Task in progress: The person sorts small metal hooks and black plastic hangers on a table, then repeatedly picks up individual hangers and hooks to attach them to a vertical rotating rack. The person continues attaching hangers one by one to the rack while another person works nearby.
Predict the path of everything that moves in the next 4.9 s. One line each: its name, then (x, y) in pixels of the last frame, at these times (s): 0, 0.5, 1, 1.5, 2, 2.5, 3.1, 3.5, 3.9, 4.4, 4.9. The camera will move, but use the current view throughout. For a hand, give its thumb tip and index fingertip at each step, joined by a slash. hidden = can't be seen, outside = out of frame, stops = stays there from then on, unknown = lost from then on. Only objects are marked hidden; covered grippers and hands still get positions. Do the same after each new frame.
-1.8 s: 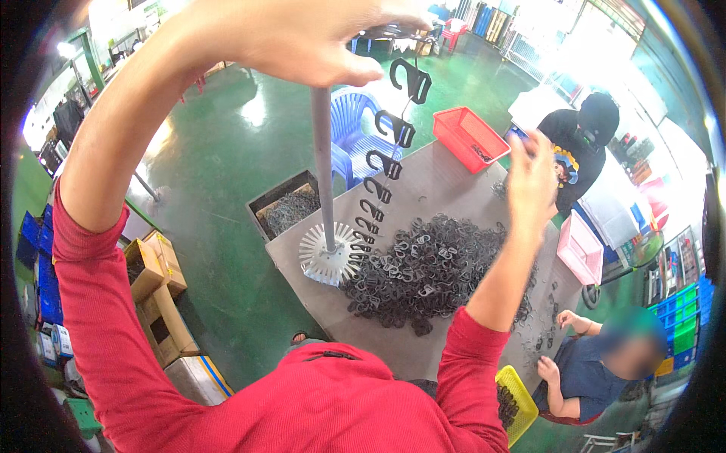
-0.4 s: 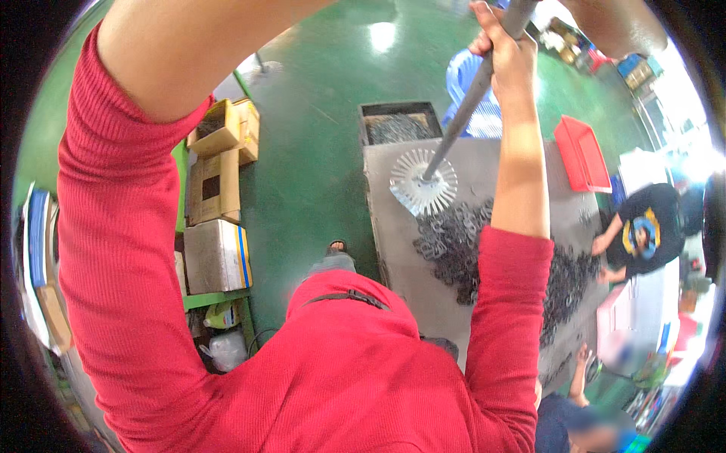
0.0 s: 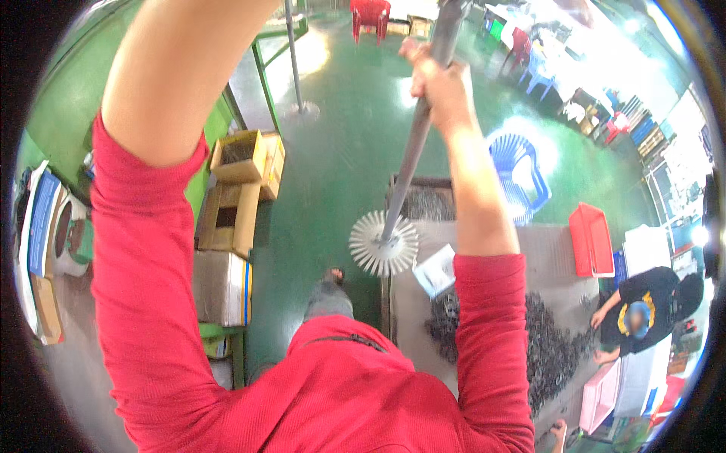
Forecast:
metal pole rack with spoked discs: (421, 122) (340, 71) (286, 54) (270, 59) (285, 78) (285, 78) (285, 78) hidden hidden hidden hidden
handful of black plastic hangers: hidden hidden hidden hidden hidden (438, 324) (442, 330) (454, 365) (481, 398) (475, 390) hidden
left hand: outside outside outside outside (354, 41)/(345, 25) (464, 295)/(462, 289) (463, 304)/(456, 295) (473, 337)/(462, 334) (489, 381)/(491, 385) (513, 376)/(503, 373) (446, 298)/(440, 306)
right hand: (406, 46)/(403, 54) (319, 82)/(322, 83) (337, 117)/(341, 110) (382, 161)/(384, 159) (404, 255)/(409, 256) (424, 321)/(410, 322) (440, 335)/(437, 334) (457, 375)/(455, 371) (490, 407)/(491, 407) (472, 407)/(476, 403) (449, 389)/(454, 387)

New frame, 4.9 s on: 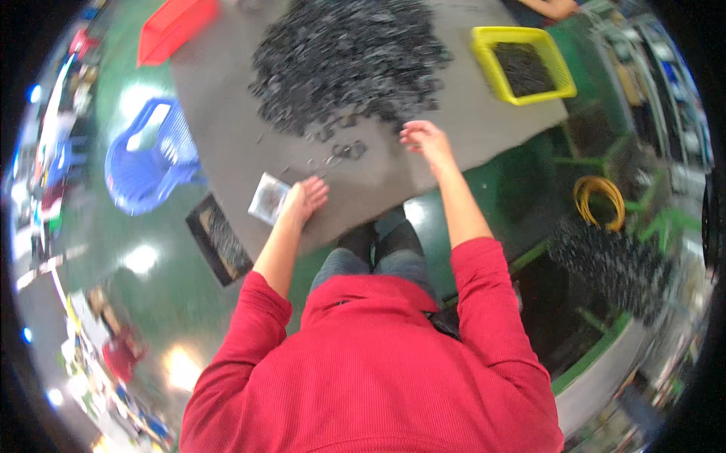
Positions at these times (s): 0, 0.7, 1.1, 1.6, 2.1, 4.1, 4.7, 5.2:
spoked rack loaded with black hangers: (613, 266) (613, 266) (622, 256) (608, 272) (587, 260) (297, 40) (166, 175) (151, 222)
small shiny rectangular pad: (270, 198) (270, 198) (270, 198) (271, 201) (271, 203) hidden (285, 317) (285, 317)
left hand: (304, 181)/(316, 178) (318, 165)/(316, 164) (353, 173)/(349, 171) (361, 165)/(359, 161) (293, 210)/(283, 205) (274, 234)/(288, 214) unknown
right hand: (410, 133)/(405, 126) (684, 311)/(682, 320) (696, 287)/(693, 285) (683, 309)/(679, 307) (676, 264)/(678, 258) unknown

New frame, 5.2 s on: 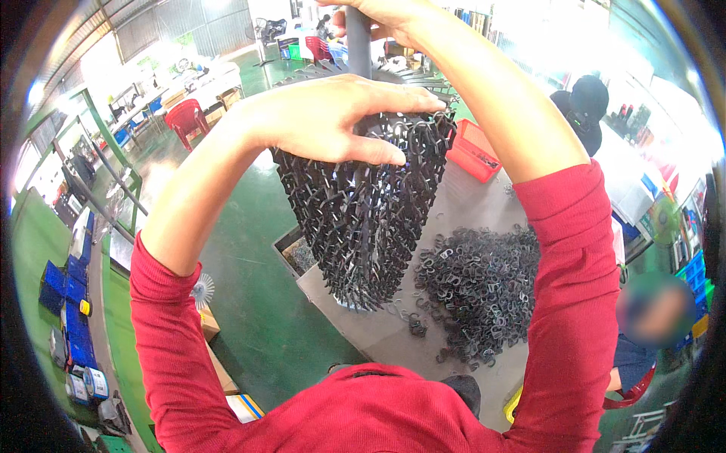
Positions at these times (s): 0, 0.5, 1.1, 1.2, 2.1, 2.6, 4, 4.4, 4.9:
spoked rack loaded with black hangers: (361, 193) (365, 189) (364, 198) (365, 197) (370, 192) (378, 193) (363, 186) stops
chain of black hangers and hooks: hidden hidden (409, 198) (410, 198) (424, 198) (441, 233) hidden hidden hidden
left hand: (400, 165)/(441, 102) (411, 145)/(437, 90) (404, 149)/(433, 95) (401, 148)/(431, 95) (397, 147)/(435, 110) (393, 150)/(423, 108) (382, 122)/(415, 90) (385, 128)/(414, 88) (385, 106)/(420, 90)
right hand: outside/(329, 5) (457, 145)/(463, 127) (417, 143)/(424, 133) (419, 145)/(423, 135) (443, 150)/(446, 148) (481, 172)/(477, 168) (522, 156)/(518, 155) (448, 146)/(463, 134) (424, 128)/(421, 124)

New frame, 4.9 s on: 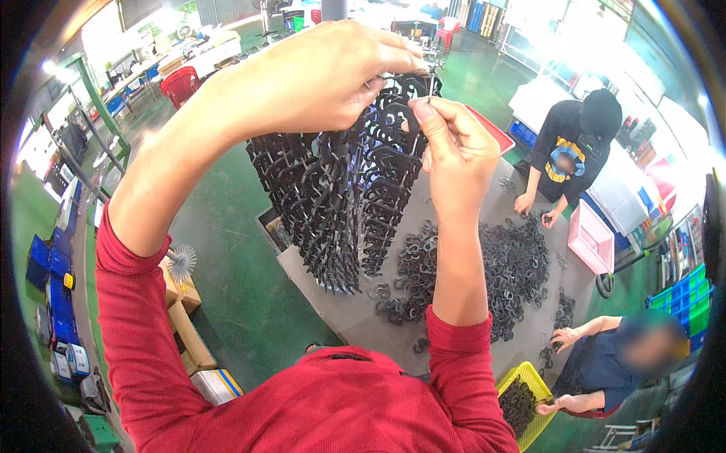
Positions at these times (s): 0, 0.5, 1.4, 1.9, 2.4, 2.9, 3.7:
spoked rack loaded with black hangers: (343, 170) (335, 165) (339, 178) (340, 175) (340, 178) (338, 173) (319, 189)
chain of black hangers and hooks: (399, 176) (493, 222) hidden hidden hidden hidden hidden
left hand: (375, 78)/(419, 64) (360, 86)/(418, 54) (367, 75)/(412, 55) (393, 93)/(420, 62) (387, 75)/(426, 62) (389, 90)/(426, 61) (364, 88)/(396, 57)
right hand: (419, 107)/(416, 102) (528, 161)/(537, 160) (506, 121)/(498, 123) (422, 109)/(445, 95) (463, 117)/(455, 114) (464, 116)/(488, 113) (495, 139)/(506, 138)

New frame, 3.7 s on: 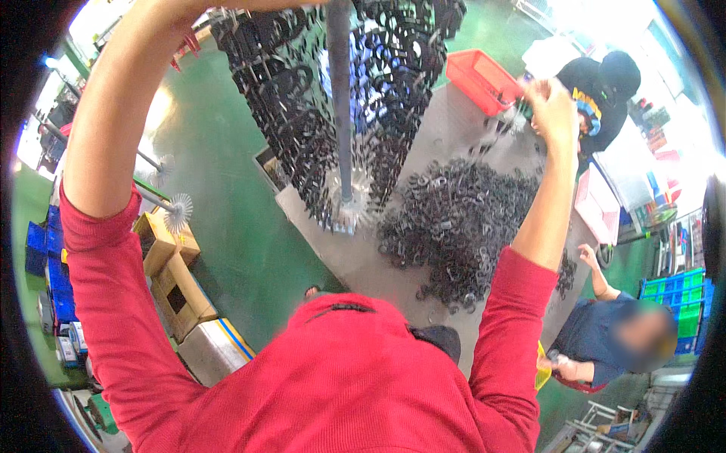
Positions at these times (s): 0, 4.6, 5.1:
right hand: (530, 85)/(540, 88) (374, 254)/(369, 234) (399, 265)/(392, 250)

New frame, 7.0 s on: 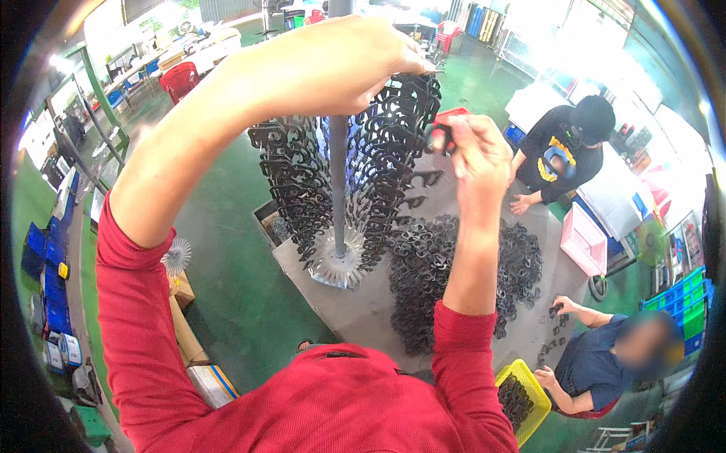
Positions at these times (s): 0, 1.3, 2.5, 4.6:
spoked rack loaded with black hangers: (338, 170) (340, 160) (335, 155) (333, 158)
left hand: (378, 74)/(419, 63) (377, 69)/(421, 58) (368, 73)/(414, 49) (372, 76)/(409, 44)
right hand: (454, 119)/(449, 119) (488, 131)/(484, 127) (486, 126)/(497, 121) (500, 132)/(513, 129)

